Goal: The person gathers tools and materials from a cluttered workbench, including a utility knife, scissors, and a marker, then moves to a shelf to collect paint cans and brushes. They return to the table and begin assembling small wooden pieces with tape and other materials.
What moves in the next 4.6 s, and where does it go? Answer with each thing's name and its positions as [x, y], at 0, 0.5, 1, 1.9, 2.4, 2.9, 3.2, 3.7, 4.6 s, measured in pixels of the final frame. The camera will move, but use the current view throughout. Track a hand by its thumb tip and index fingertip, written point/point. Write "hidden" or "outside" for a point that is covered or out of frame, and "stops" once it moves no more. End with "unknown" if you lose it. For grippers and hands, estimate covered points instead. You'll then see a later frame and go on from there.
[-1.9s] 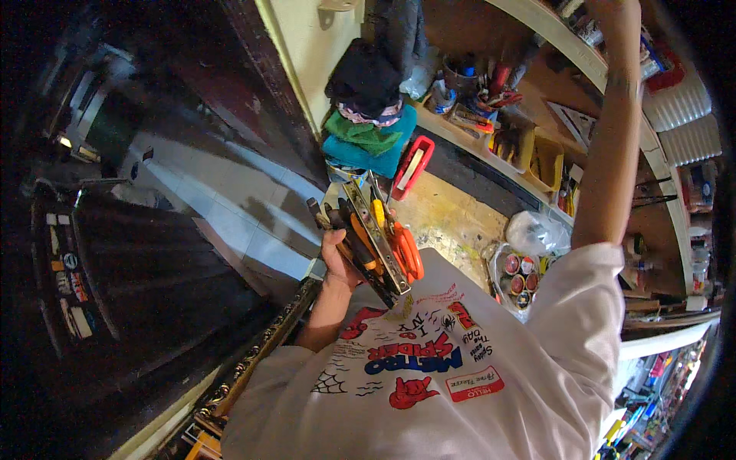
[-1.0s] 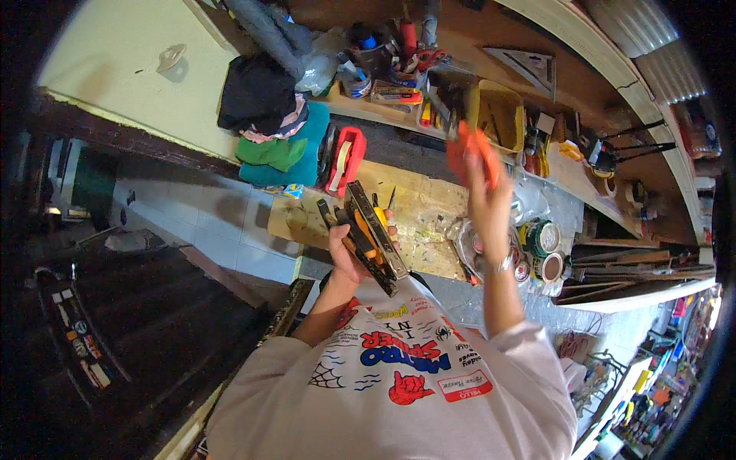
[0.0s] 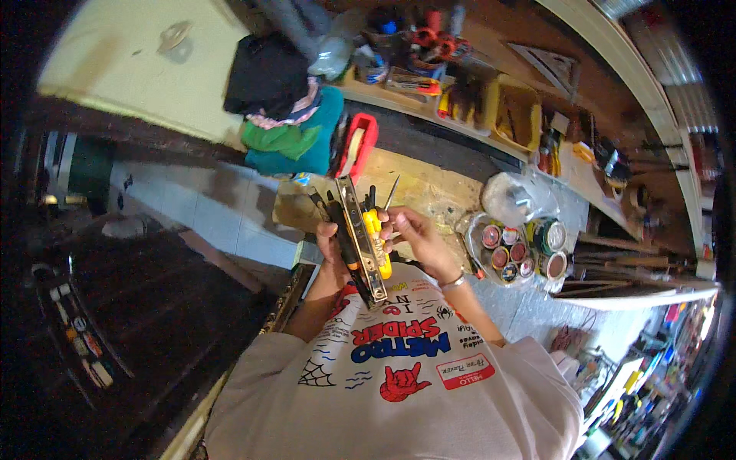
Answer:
orange-handled screwdriver: [388, 202] [437, 216] [550, 146] stops
yellow utility knife: [376, 239] [406, 249] [421, 257] [510, 110] stops
metal staple gun with orange grip: [359, 239] [394, 237] [420, 249] [452, 260] [467, 250] [478, 241] [483, 227] [531, 230] [511, 309]
black marker: [371, 197] [417, 206] [433, 216] [462, 220] [484, 232] [499, 258] [504, 254] [530, 259] [506, 332]
orange and black pliers: [344, 236] [380, 242] [403, 255] [432, 259] [441, 247] [450, 242] [451, 216] [437, 209] [471, 105]
small dark hammer: [322, 210] [372, 213] [391, 225] [420, 230] [433, 231] [444, 221] [444, 214] [424, 204] [476, 145]
left hand: [326, 224]/[378, 214] [372, 219]/[416, 214] [393, 233]/[436, 226] [424, 249]/[455, 232] [455, 243]/[468, 219] [463, 236]/[470, 227] [467, 225]/[468, 209] [452, 208]/[452, 207] [480, 149]/[471, 148]
right hand: [398, 212]/[387, 215] [458, 200]/[447, 208] [545, 145]/[551, 143] [517, 131]/[524, 119] [542, 184]/[527, 185] [489, 258]/[489, 246] [495, 255]/[504, 244] [523, 250]/[529, 247] [506, 320]/[506, 322]

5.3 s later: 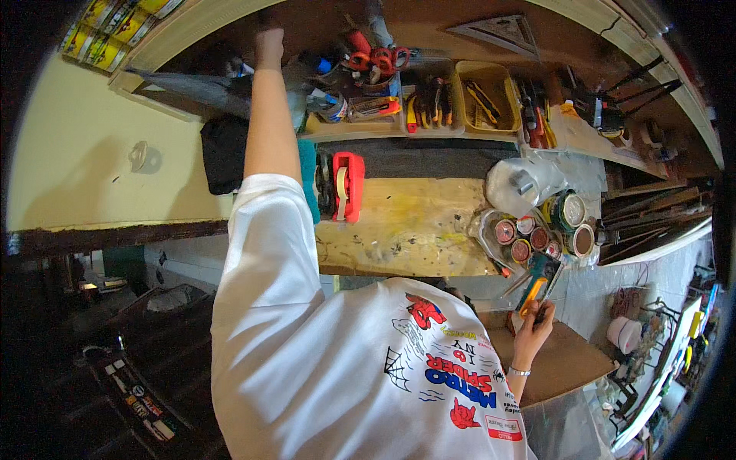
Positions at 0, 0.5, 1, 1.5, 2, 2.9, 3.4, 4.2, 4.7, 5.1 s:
metal staple gun with orange grip: [535, 285] [529, 295] [543, 291] [613, 312] [646, 309] [640, 66] [664, 95] stops
black marker: [541, 314] [532, 323] [545, 314] [599, 335] [636, 344] [629, 313] [644, 293] [622, 173] [567, 70] [590, 93]
left hand: [266, 17]/[261, 18] [285, 17]/[267, 16] [354, 75]/[348, 73] [571, 287]/[594, 275] [618, 300]/[621, 289] [627, 57]/[609, 42] [637, 96]/[623, 87] [636, 173]/[635, 166] [565, 83]/[556, 78] [612, 154]/[609, 146]
right hand: [536, 302]/[535, 308] [528, 310]/[528, 316] [539, 299]/[534, 299] [592, 321]/[584, 319] [634, 335]/[627, 336] [628, 311]/[624, 310] [641, 294]/[640, 291] [638, 275]/[638, 269] [587, 334]/[584, 333] [588, 320]/[585, 319]

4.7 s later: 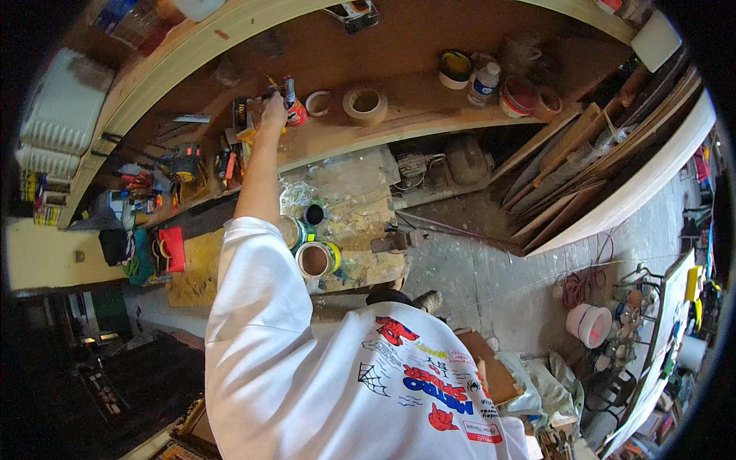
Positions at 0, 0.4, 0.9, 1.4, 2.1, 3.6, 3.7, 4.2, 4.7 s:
black marker: [274, 87] [291, 95] [291, 95] [291, 95] hidden hidden hidden hidden hidden
left hand: [284, 98]/[280, 98] [376, 136]/[369, 128] [367, 140]/[370, 133] [171, 252]/[172, 252] [95, 222]/[94, 221] [102, 191]/[106, 188] [94, 197]/[97, 194] [107, 175]/[107, 176] [135, 157]/[135, 157]
right hand: [472, 353]/[472, 352] [467, 337]/[466, 335] [472, 335]/[473, 334] [471, 314]/[469, 315] [418, 321]/[418, 324] [373, 340]/[376, 340] [371, 342]/[374, 342] [374, 340]/[379, 339] [367, 341]/[373, 341]

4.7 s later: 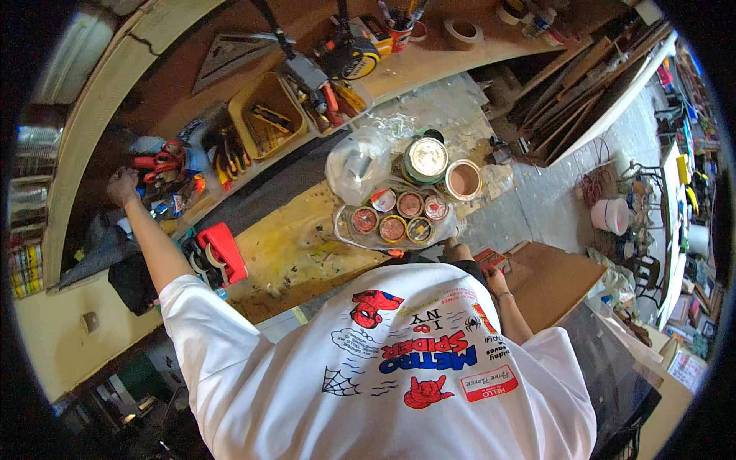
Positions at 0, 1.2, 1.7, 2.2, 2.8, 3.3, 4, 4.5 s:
round metal paint can lid: [427, 158] [427, 158] [427, 158] [427, 159] [474, 172] [459, 179] [485, 178] hidden
left hand: [122, 167]/[121, 169] [126, 182]/[125, 188] [187, 170]/[182, 176] [424, 176]/[435, 141] [474, 184]/[465, 164] [465, 198]/[454, 196] [492, 173]/[482, 168] [580, 143]/[578, 141]
right hand: [482, 269]/[483, 268] [452, 197]/[486, 179] [457, 199]/[488, 179] [486, 248]/[500, 236] [507, 247]/[509, 244] [521, 251]/[520, 252] [517, 273]/[514, 276] [585, 234]/[581, 237]

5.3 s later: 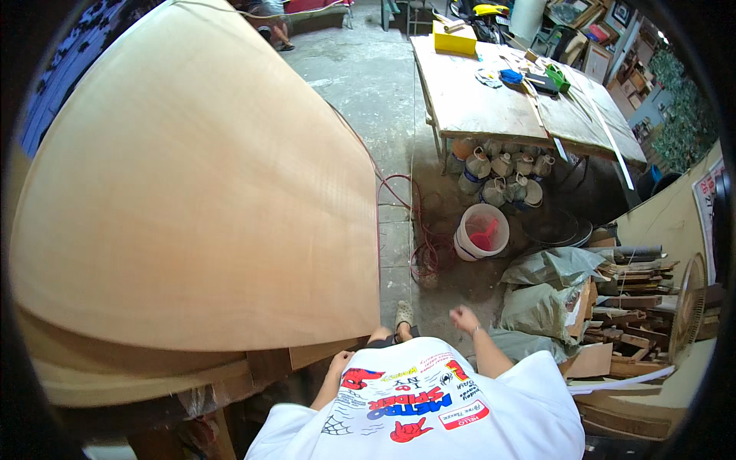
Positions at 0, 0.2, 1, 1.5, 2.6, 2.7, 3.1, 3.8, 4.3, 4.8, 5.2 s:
left hand: [356, 350]/[353, 352] [350, 312]/[350, 317] [344, 176]/[346, 180] [355, 139]/[357, 146] [354, 87]/[354, 93] [351, 76]/[351, 80] [355, 40]/[356, 43] [359, 25]/[357, 28] [405, 12]/[404, 15] [435, 21]/[436, 24] [462, 27]/[460, 29]
right hand: [452, 314]/[455, 314] [447, 259]/[449, 260] [434, 161]/[436, 166] [409, 100]/[411, 105] [383, 80]/[384, 84] [384, 72]/[384, 76] [397, 53]/[398, 56] [412, 23]/[414, 27] [405, 38]/[403, 42] [445, 40]/[442, 43] [479, 45]/[478, 48]

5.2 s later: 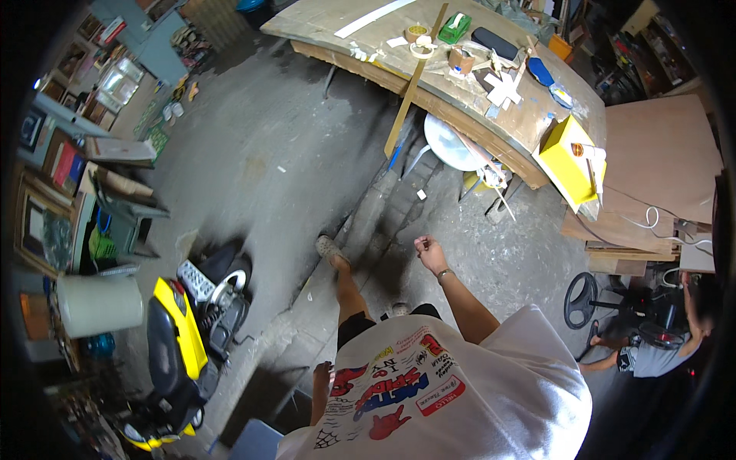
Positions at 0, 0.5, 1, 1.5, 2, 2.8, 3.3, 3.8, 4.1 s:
long thin wooden strip: [415, 80] [415, 80] [423, 44] [420, 34] [417, 5] [368, 12] [372, 13] [364, 21] [375, 6]
long white strip: [375, 15] [375, 15] [375, 15] [378, 3] [381, 7] [326, 3] stops
left hand: [328, 362]/[331, 362] [242, 251]/[246, 253] [245, 164]/[246, 167] [331, 49]/[326, 41] [346, 40]/[344, 32] [280, 48]/[276, 36] [317, 61]/[315, 56] [307, 63]/[305, 58] [356, 47]/[357, 41]
right hand: [412, 242]/[416, 241] [416, 165]/[427, 171] [404, 114]/[418, 119] [405, 102]/[410, 110] [375, 68]/[377, 76] [352, 33]/[360, 36] [441, 76]/[457, 77] [452, 64]/[458, 67] [443, 62]/[449, 63]

